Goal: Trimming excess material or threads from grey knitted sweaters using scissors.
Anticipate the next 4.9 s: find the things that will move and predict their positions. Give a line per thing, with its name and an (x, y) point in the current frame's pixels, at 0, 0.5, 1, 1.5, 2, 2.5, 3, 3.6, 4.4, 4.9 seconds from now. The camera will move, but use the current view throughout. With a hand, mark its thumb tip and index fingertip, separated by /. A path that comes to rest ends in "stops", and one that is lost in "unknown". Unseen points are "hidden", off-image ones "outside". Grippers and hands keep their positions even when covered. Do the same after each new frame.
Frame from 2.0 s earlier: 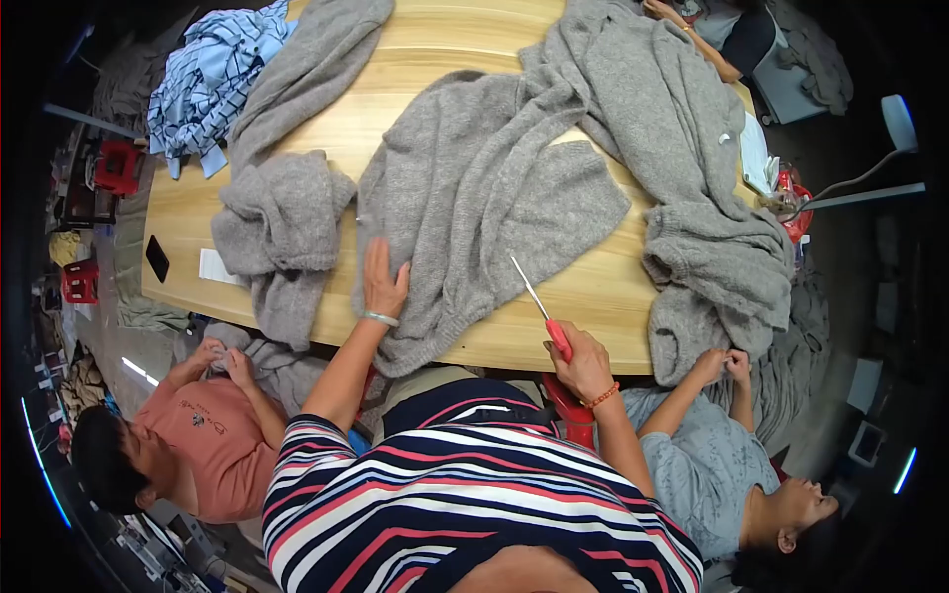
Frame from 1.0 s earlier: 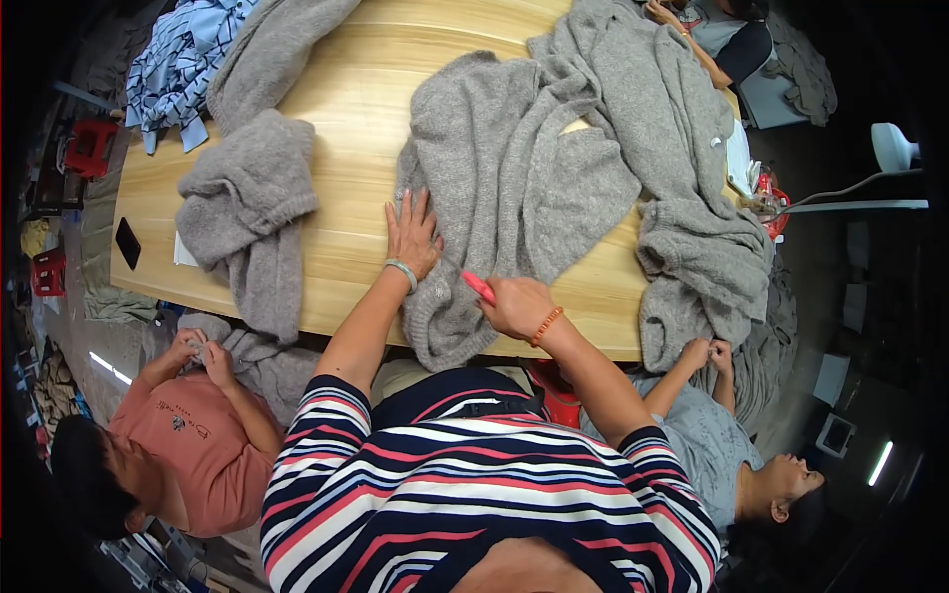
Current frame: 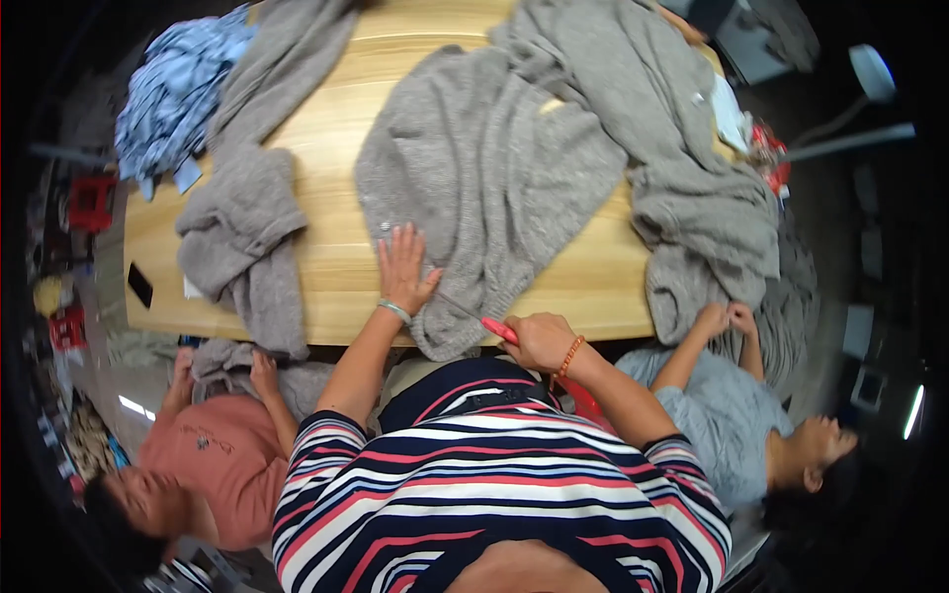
red-handled scissors: (488, 322) (561, 302) (546, 325) (546, 300) (543, 295) (558, 255) (550, 275) (556, 302) (551, 284) (557, 273)
grey knitted sweater: (474, 185) (476, 180) (471, 184) (472, 180) (475, 179) (475, 172) (471, 173) (472, 182) (445, 153) (327, 170)
left hand: (441, 272)/(425, 235) (516, 251)/(504, 226) (472, 226)/(475, 219) (484, 228)/(481, 224) (488, 208)/(489, 204) (502, 177)/(495, 176) (486, 190)/(484, 189) (501, 234)/(499, 226) (354, 184)/(328, 152) (322, 161)/(311, 125)
right hand: (503, 345)/(509, 331) (565, 327)/(572, 311) (554, 350)/(558, 337) (555, 326)/(559, 315) (557, 317)/(563, 309) (566, 282)/(572, 279) (555, 301)/(561, 297) (559, 324)/(565, 315) (552, 310)/(557, 295) (559, 300)/(563, 287)

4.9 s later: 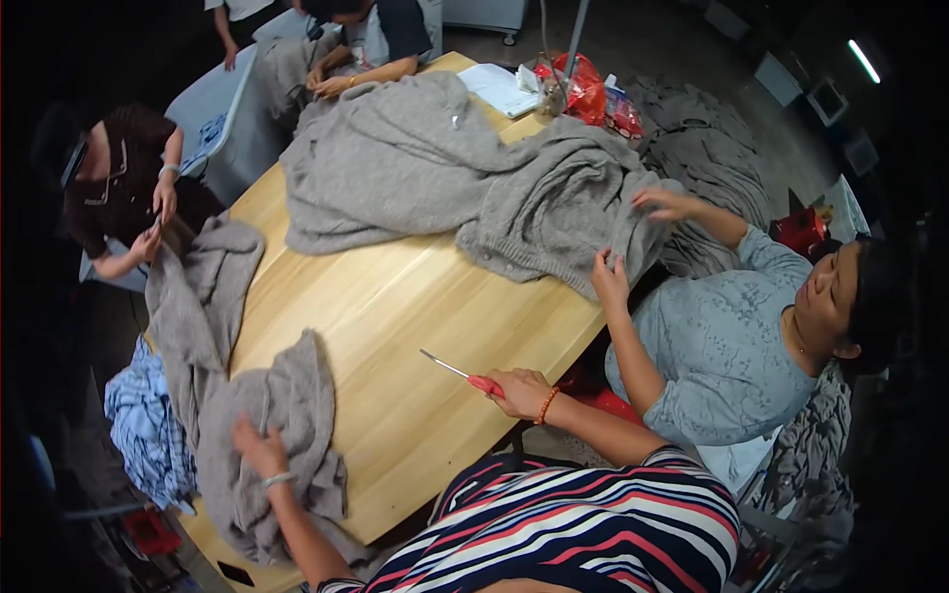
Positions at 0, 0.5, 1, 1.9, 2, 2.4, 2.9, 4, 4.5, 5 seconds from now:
red-handled scissors: (472, 378) (548, 354) (533, 344) (528, 373) (536, 371) (537, 360) hidden (505, 388) (486, 366) (489, 370)
grey knitted sweater: (274, 437) (258, 464) stops
grey knitted sweater: (389, 160) (402, 143) (388, 151) (348, 285) (348, 273) (359, 297) (314, 329) (326, 339) (330, 330) (330, 330)
left hand: (270, 430)/(242, 415) (482, 181)/(492, 153) (313, 227)/(318, 207) (450, 276)/(416, 235) (449, 247)/(418, 207) (317, 222)/(307, 225) (330, 295)/(296, 306) (412, 350)/(409, 322) (425, 339)/(416, 311) (425, 323)/(414, 300)
right hand: (489, 397)/(487, 382) (551, 361)/(563, 370) (542, 349)/(550, 349) (538, 384)/(545, 386) (545, 382)/(551, 383) (553, 371)/(550, 364) unknown

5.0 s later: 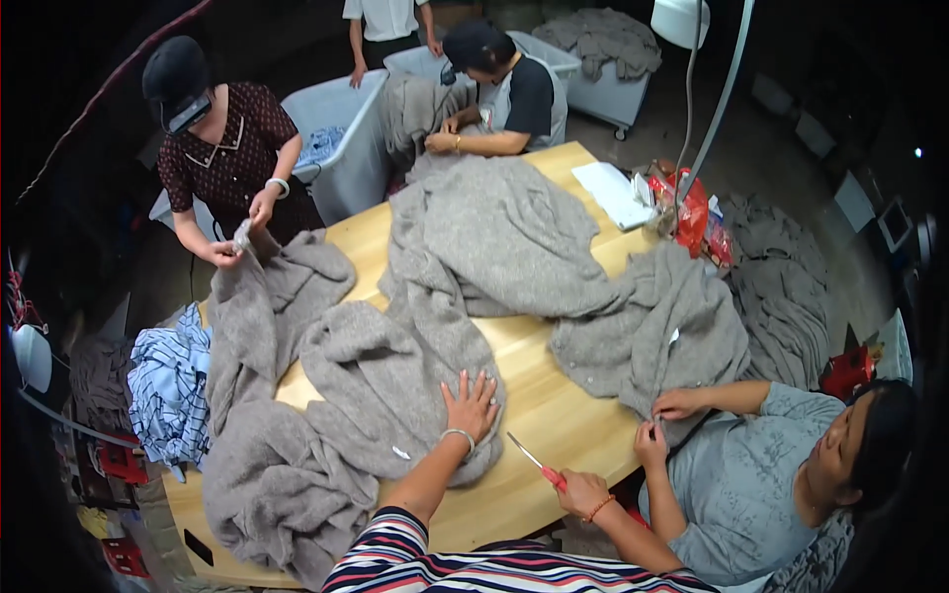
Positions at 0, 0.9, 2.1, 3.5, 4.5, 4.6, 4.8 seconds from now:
red-handled scissors: (544, 468) (540, 502) (559, 503) (555, 451) (567, 448) (572, 450) (573, 459)
grey knitted sweater: (400, 378) (400, 378) (451, 392) (465, 375) (469, 384) (474, 385) (475, 377)
left hand: (496, 406)/(492, 382) (480, 438)/(480, 413) (508, 451)/(508, 415) (426, 415)/(406, 394) (488, 350)/(480, 321) (490, 366)/(484, 336) (513, 421)/(514, 393)
right hand: (556, 486)/(563, 483) (560, 518)/(561, 508) (568, 520)/(572, 510) (555, 471)/(565, 464) (566, 469)/(568, 464) (569, 470)/(572, 465) (571, 473)/(581, 469)

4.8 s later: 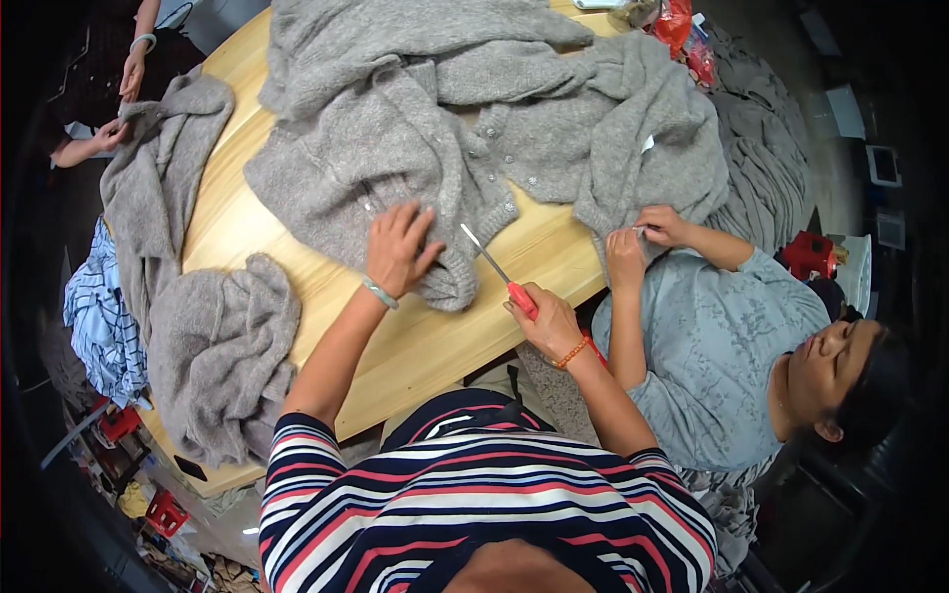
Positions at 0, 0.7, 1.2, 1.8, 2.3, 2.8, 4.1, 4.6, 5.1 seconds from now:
red-handled scissors: (512, 286) (504, 318) (511, 316) (498, 305) (497, 264) (487, 289) (497, 334) (556, 305) (553, 311)
grey knitted sweater: (383, 185) (383, 189) (384, 181) (374, 182) (367, 193) (361, 191) (343, 193) (707, 56) (644, 104)
left hand: (432, 239)/(427, 204) (449, 261)/(431, 233) (433, 241)/(428, 236) (425, 210)/(419, 210) (432, 148)/(421, 143) (410, 181)/(412, 184) (328, 254)/(324, 210) (776, 18)/outside (479, 55)/(461, 11)
right hand: (510, 306)/(523, 299) (514, 339)/(524, 329) (520, 342)/(532, 332) (516, 330)/(524, 320) (510, 290)/(519, 281) (500, 311)/(509, 300) (505, 356)/(514, 349) (552, 327)/(560, 313) (551, 325)/(558, 320)

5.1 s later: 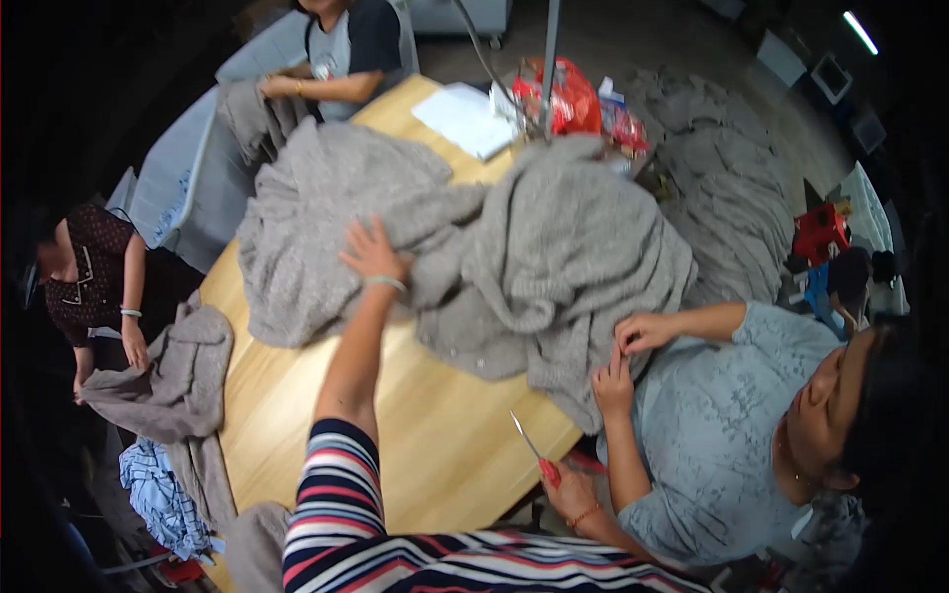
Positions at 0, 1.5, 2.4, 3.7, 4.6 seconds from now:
red-handled scissors: (541, 461) (485, 505) (474, 505) (465, 508) (453, 510)
grey knitted sweater: (338, 222) (305, 459) (322, 418) (366, 374) (354, 398)
left hand: (404, 254)/(373, 219) (391, 478)/(362, 458) (366, 451)/(348, 440) (413, 451)/(405, 430) (402, 304)/(394, 283)
right hand: (541, 474)/(551, 466) (508, 514)/(502, 504) (496, 516)/(499, 510) (497, 527)/(498, 519) (483, 520)/(483, 514)

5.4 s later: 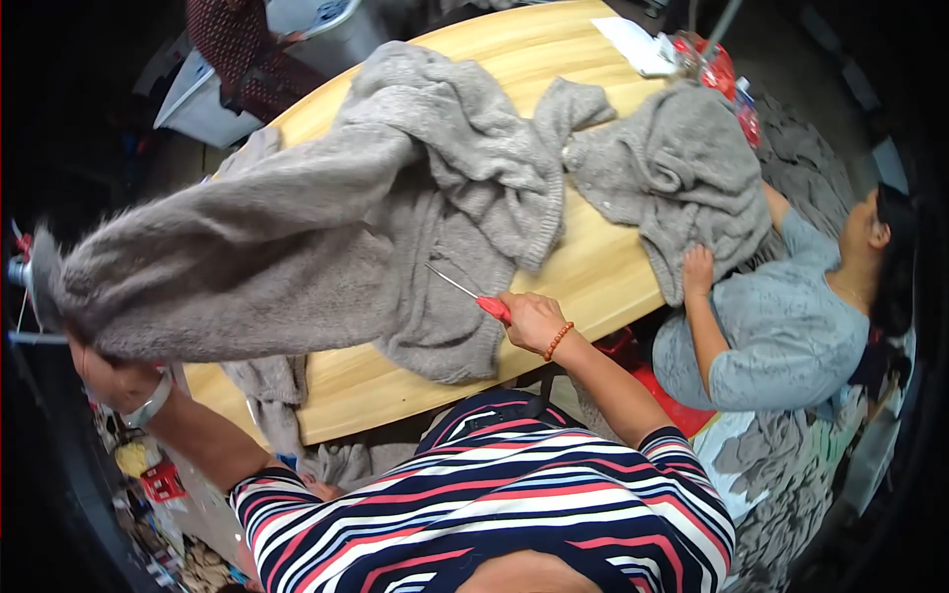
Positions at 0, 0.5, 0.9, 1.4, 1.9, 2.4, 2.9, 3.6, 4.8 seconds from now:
red-handled scissors: (480, 301) (480, 183) (469, 150) (515, 198) (521, 246) (525, 252) (533, 261) (519, 263) (465, 294)
grey knitted sweater: (319, 222) (293, 260) (394, 208) (398, 200) (401, 227) (347, 225) (393, 213) (359, 243) (376, 222)
left hand: (96, 330)/(79, 280) (82, 379)/(81, 347) (288, 340)/(281, 334) (355, 236)/(348, 216) (362, 258)/(376, 250) (234, 161)/(242, 147) (441, 266)/(437, 225) (279, 368)/(272, 364) (375, 287)/(371, 276)
right hand: (512, 317)/(507, 308) (486, 200)/(472, 171) (508, 154)/(496, 146) (534, 221)/(529, 208) (540, 265)/(534, 250) (538, 274)/(537, 265) (549, 282)/(551, 270) (534, 281)/(534, 270) (500, 313)/(496, 308)

